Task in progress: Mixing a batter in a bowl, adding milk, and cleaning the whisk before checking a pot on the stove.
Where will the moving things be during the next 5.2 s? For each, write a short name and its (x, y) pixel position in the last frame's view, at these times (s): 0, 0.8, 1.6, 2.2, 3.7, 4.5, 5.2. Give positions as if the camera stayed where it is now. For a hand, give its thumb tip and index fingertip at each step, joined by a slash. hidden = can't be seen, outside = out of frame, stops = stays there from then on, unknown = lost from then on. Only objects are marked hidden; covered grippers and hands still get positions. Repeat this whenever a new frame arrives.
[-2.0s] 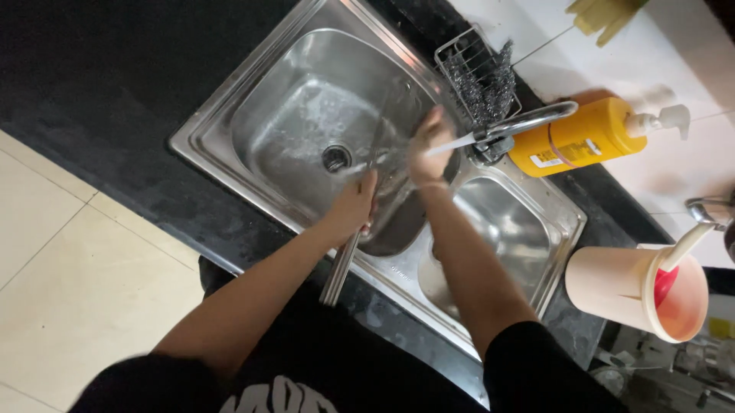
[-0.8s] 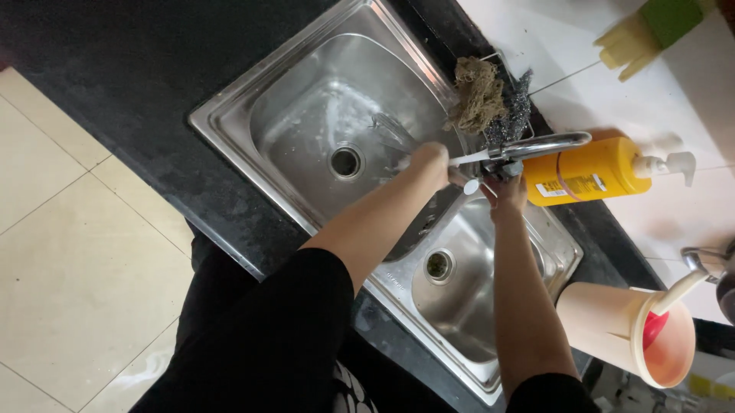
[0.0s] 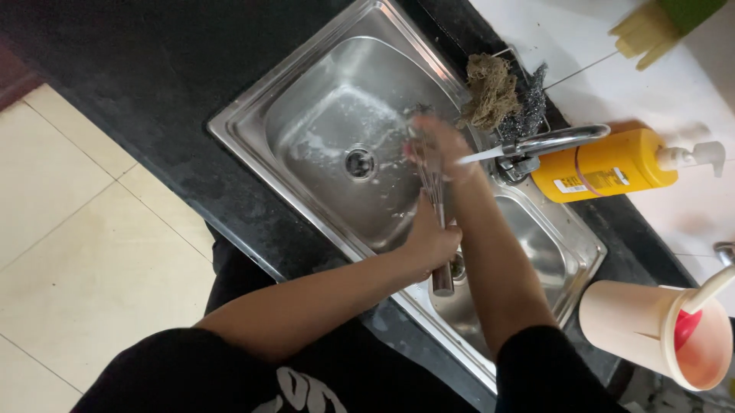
metal whisk: (434, 201) (433, 185) (414, 158) (410, 101) hidden hidden hidden
chrome faucet handle: (519, 168) (519, 168) (506, 145) (500, 88) hidden hidden hidden
left hand: (461, 223)/(441, 184) (439, 171)/(442, 188) (449, 156)/(448, 173) (377, 144)/(364, 157) unknown
right hand: (413, 127)/(410, 133) (497, 144)/(500, 141) (504, 145)/(493, 149) (404, 129)/(412, 108) unknown

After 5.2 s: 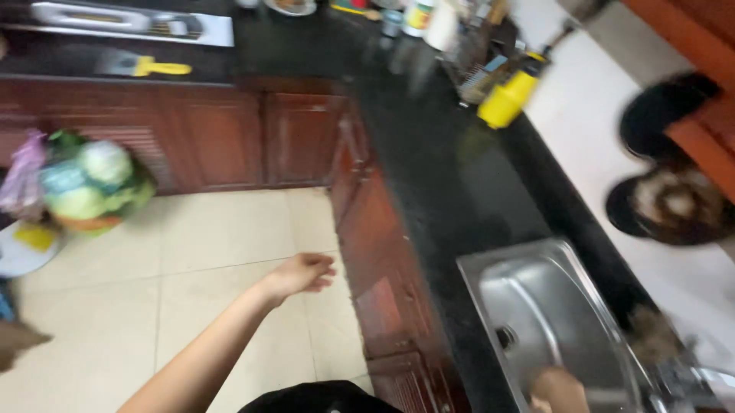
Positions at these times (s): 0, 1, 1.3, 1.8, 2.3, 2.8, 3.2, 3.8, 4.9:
left hand: (328, 266)/(334, 264) outside/(10, 396) outside outside outside outside outside outside outside
right hand: (519, 344)/(514, 335) (266, 273)/(270, 262) (169, 203)/(171, 196) (144, 60)/(151, 25) (133, 5)/outside outside outside outside outside

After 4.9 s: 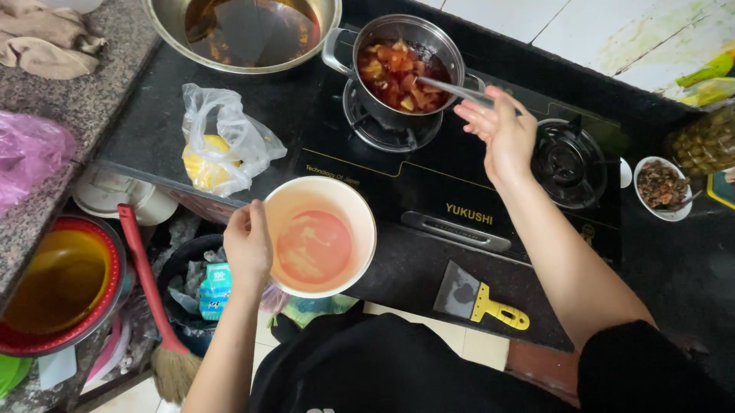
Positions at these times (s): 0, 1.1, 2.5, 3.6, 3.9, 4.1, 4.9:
metal ladle: (450, 88) (449, 77) (452, 93) (421, 105) (421, 105) (421, 105) hidden
left hand: (256, 203)/(264, 209) (255, 202)/(262, 209) (257, 201)/(265, 209) (210, 261)/(219, 253) (206, 308)/(213, 301) (197, 327)/(205, 317) outside
right hand: (502, 93)/(486, 89) (513, 98)/(496, 89) (482, 105)/(476, 93) (453, 165)/(457, 122) (474, 216)/(501, 186) (425, 253)/(435, 233) outside

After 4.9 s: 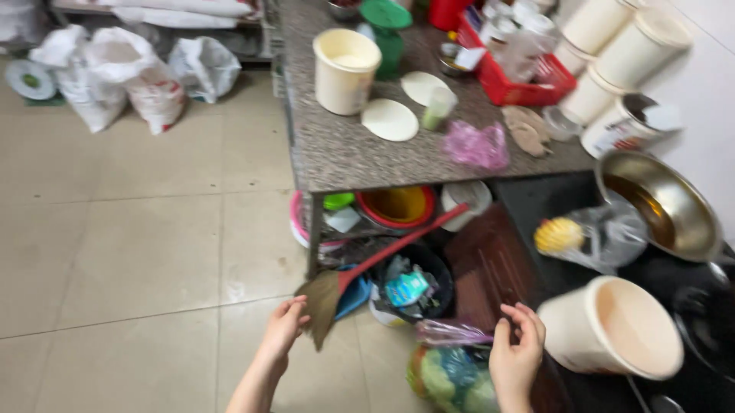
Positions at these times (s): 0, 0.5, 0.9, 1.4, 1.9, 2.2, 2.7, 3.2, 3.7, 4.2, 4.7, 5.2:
left hand: (300, 303)/(305, 297) (109, 293)/(121, 291) (83, 192)/(90, 196) (23, 94)/(27, 100) outside outside outside outside outside outside outside outside
right hand: (501, 319)/(504, 308) (247, 210)/(246, 199) (247, 139)/(247, 130) (122, 39)/(116, 32) outside outside outside outside outside outside outside outside

